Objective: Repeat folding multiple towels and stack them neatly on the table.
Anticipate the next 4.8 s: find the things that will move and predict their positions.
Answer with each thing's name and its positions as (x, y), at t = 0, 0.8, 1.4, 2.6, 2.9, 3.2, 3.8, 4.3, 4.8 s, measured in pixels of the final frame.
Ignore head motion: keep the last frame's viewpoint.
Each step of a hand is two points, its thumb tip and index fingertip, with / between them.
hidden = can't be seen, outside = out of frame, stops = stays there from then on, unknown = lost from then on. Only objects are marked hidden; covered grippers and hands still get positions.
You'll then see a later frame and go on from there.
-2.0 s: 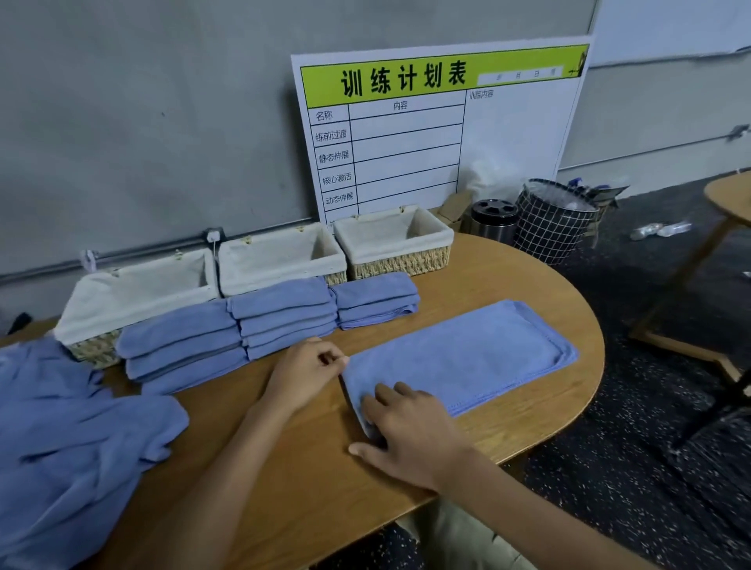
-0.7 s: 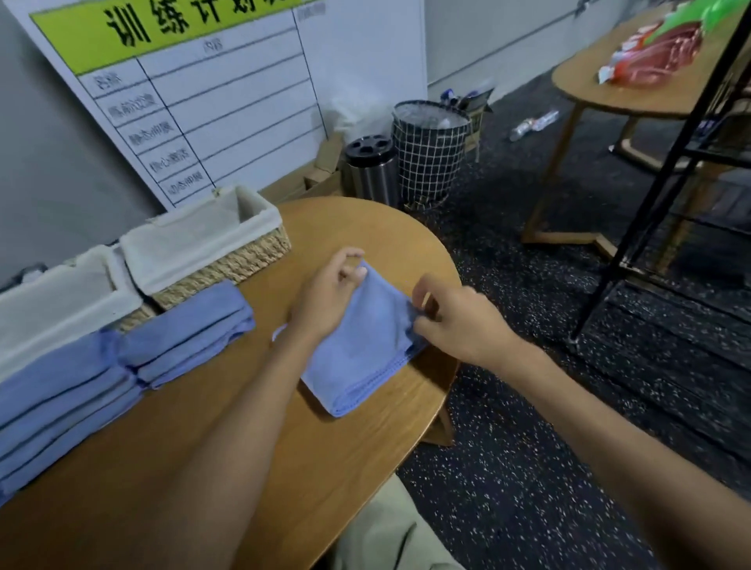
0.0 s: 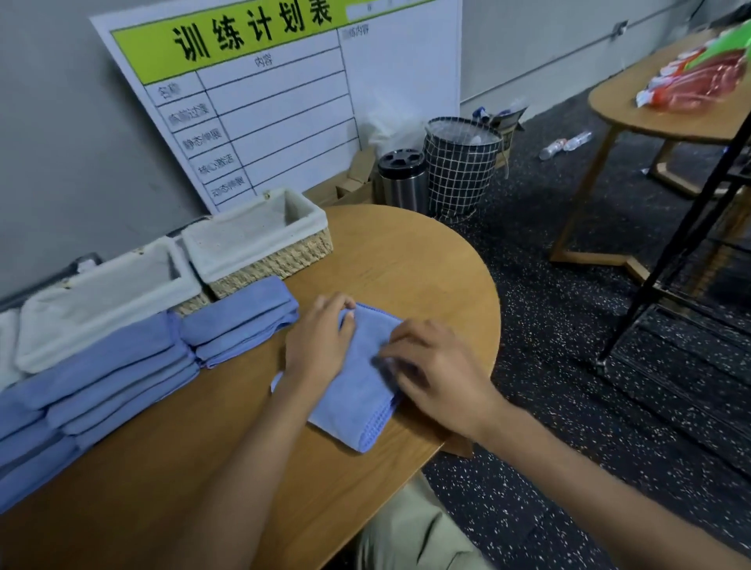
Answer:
blue towel: (354, 378) (287, 435) (319, 375) (282, 413) (278, 403) (273, 395) (222, 295) (231, 299) (222, 292)
left hand: (350, 311)/(352, 310) (242, 477)/(261, 439) (305, 323)/(298, 309) (296, 445)/(305, 387) (270, 431)/(254, 374) (252, 424)/(235, 395) (181, 308)/(171, 290) (188, 308)/(191, 303) (174, 302)/(189, 281)
right hand: (396, 371)/(383, 362) (290, 567)/(307, 486) (367, 359)/(370, 346) (312, 344)/(308, 341) (295, 374)/(300, 356) (298, 382)/(306, 360) (247, 272)/(269, 265) (256, 280)/(271, 280) (244, 261)/(255, 261)

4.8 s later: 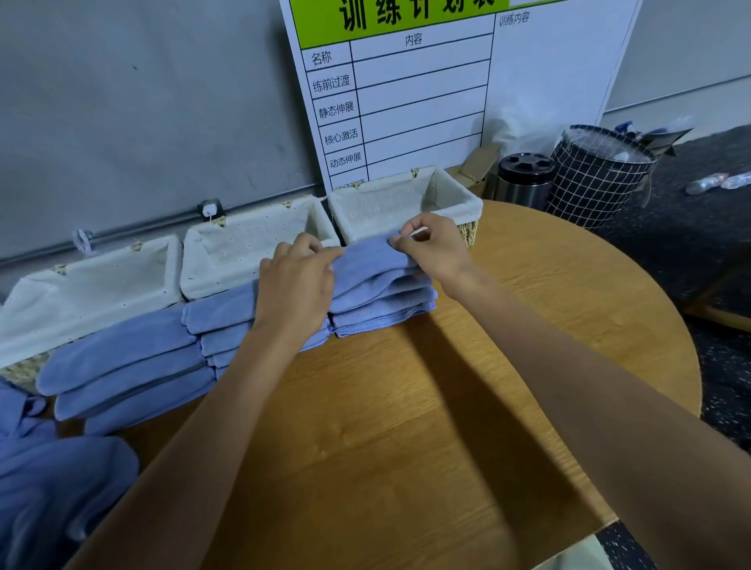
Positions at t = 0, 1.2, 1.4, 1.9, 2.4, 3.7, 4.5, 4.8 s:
blue towel: (53, 494) (53, 494) (53, 494) (53, 494) outside (206, 451) (216, 308) (226, 351)
left hand: (321, 263)/(337, 244) (202, 445)/(214, 439) (191, 471)/(208, 462) (167, 480)/(179, 460) (92, 475)/(107, 479) (163, 262)/(176, 275) outside outside
right hand: (393, 236)/(404, 239) (305, 407)/(304, 403) (293, 429)/(297, 413) (289, 430)/(293, 406) (279, 435)/(283, 421) (257, 377)/(275, 376) (339, 187)/(328, 185) (333, 241)/(330, 248)

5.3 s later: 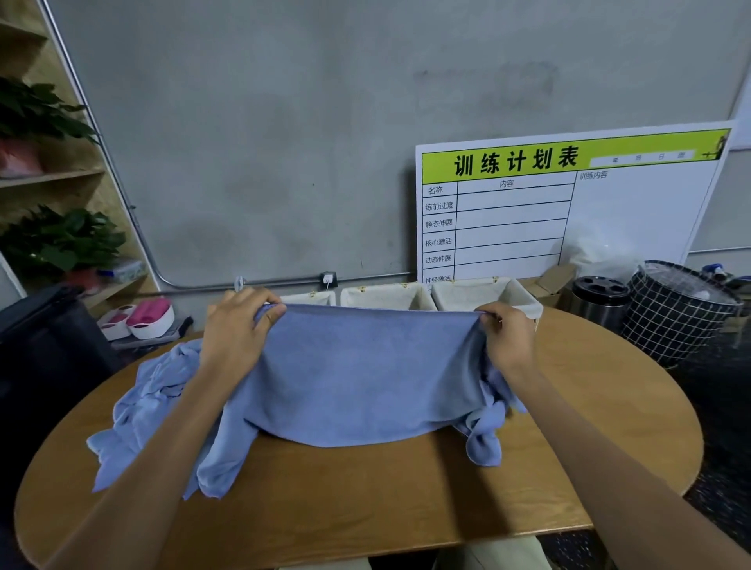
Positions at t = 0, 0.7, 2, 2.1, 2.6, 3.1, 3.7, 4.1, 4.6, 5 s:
blue towel: (364, 374) (374, 349) (388, 475) (389, 477) (371, 476) (366, 477) (378, 475) (379, 470) (376, 451) (377, 468)
left hand: (278, 308)/(276, 312) (217, 242)/(210, 249) (295, 414)/(297, 406) (270, 413)/(272, 403) (266, 403)/(253, 397) (240, 390)/(240, 388) (290, 404)/(288, 402) (290, 399)/(286, 397) (293, 383)/(288, 384) (298, 449)/(290, 456)
right hand: (489, 318)/(477, 313) (511, 211)/(520, 223) (459, 397)/(458, 386) (459, 397)/(458, 386) (458, 397)/(458, 385) (457, 397)/(459, 387) (455, 378)/(457, 380) (452, 383)/(458, 379) (454, 365)/(460, 369) (472, 430)/(474, 431)

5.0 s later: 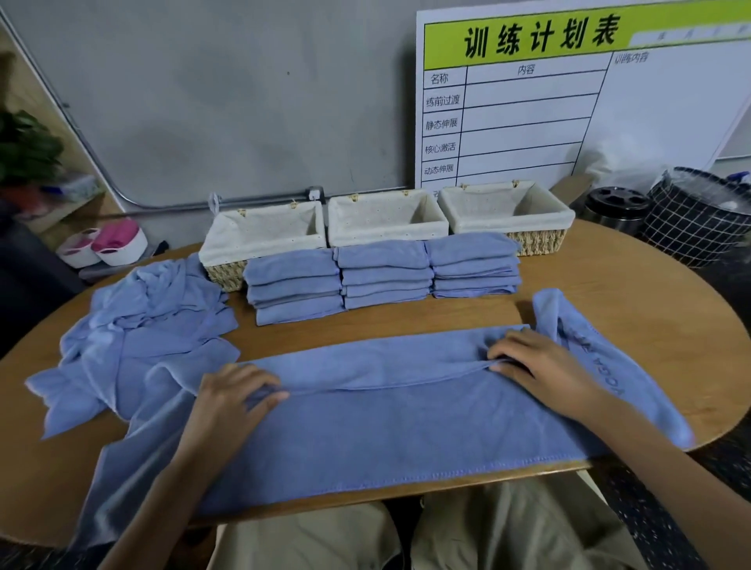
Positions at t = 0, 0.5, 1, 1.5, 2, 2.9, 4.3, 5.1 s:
blue towel: (381, 405) (382, 387) (379, 383) (390, 396) (382, 382) (393, 375) (410, 366) (389, 370)
left hand: (285, 385)/(277, 391) (272, 397)/(266, 390) (267, 400)/(260, 392) (250, 401)/(251, 405) (270, 421)/(268, 414) (370, 388)/(362, 352) (602, 307)/(601, 310) (573, 338)/(568, 310)
right hand: (492, 358)/(491, 358) (498, 357)/(500, 356) (502, 349)/(504, 354) (521, 381)/(504, 368) (507, 390)/(493, 374) (468, 371)/(463, 351) (589, 377)/(599, 361) (589, 380)/(599, 360)

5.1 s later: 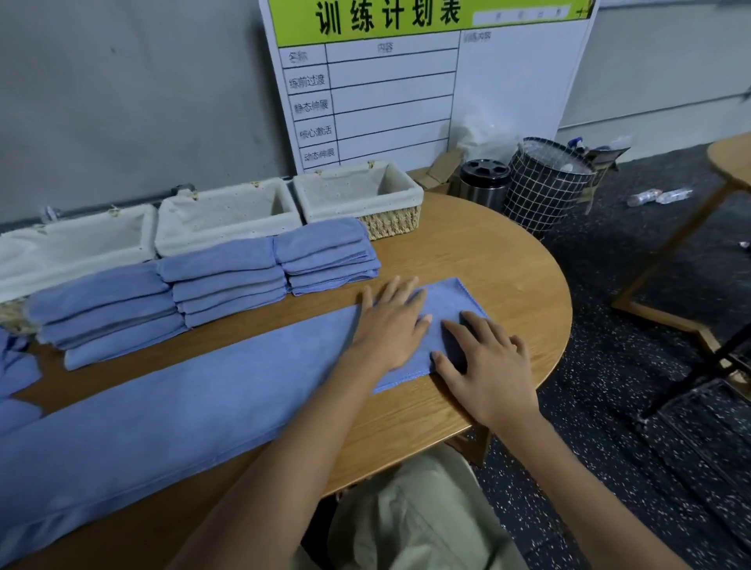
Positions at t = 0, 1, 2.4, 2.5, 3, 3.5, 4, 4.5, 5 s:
blue towel: (241, 388) (277, 374) (218, 393) (217, 393) (206, 400) (202, 408) (254, 389) (249, 387) (240, 391)
left hand: (426, 313)/(422, 286) (204, 393)/(196, 358) outside outside outside outside (84, 420)/(92, 383) (102, 445)/(99, 379) (159, 416)/(165, 360)
right hand: (437, 353)/(449, 331) (337, 344)/(339, 312) outside outside outside outside (122, 425)/(147, 381) (143, 470)/(146, 404) (273, 386)/(277, 339)

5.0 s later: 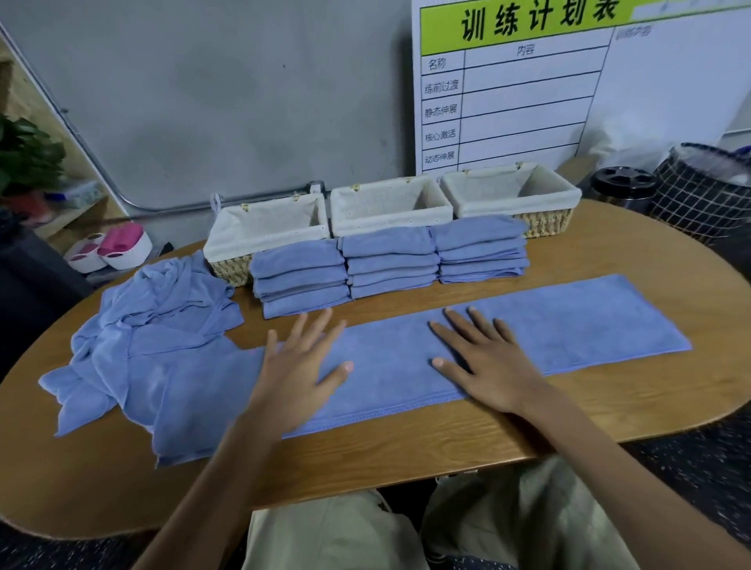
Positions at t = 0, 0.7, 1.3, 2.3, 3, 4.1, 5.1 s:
blue towel: (405, 358) (416, 352) (441, 347) (406, 359) (306, 382) (404, 365) (387, 366)
left hand: (349, 365)/(341, 321) (545, 297)/(537, 292) (616, 274)/(625, 259) (407, 211)/(424, 228) (191, 341)/(165, 359) (369, 354)/(348, 317) (558, 367)/(536, 365)
right hand: (438, 359)/(433, 319) (627, 307)/(630, 297) (632, 314)/(669, 326) (429, 274)/(436, 287) (151, 418)/(182, 432) (464, 327)/(464, 295) (483, 300)/(485, 293)

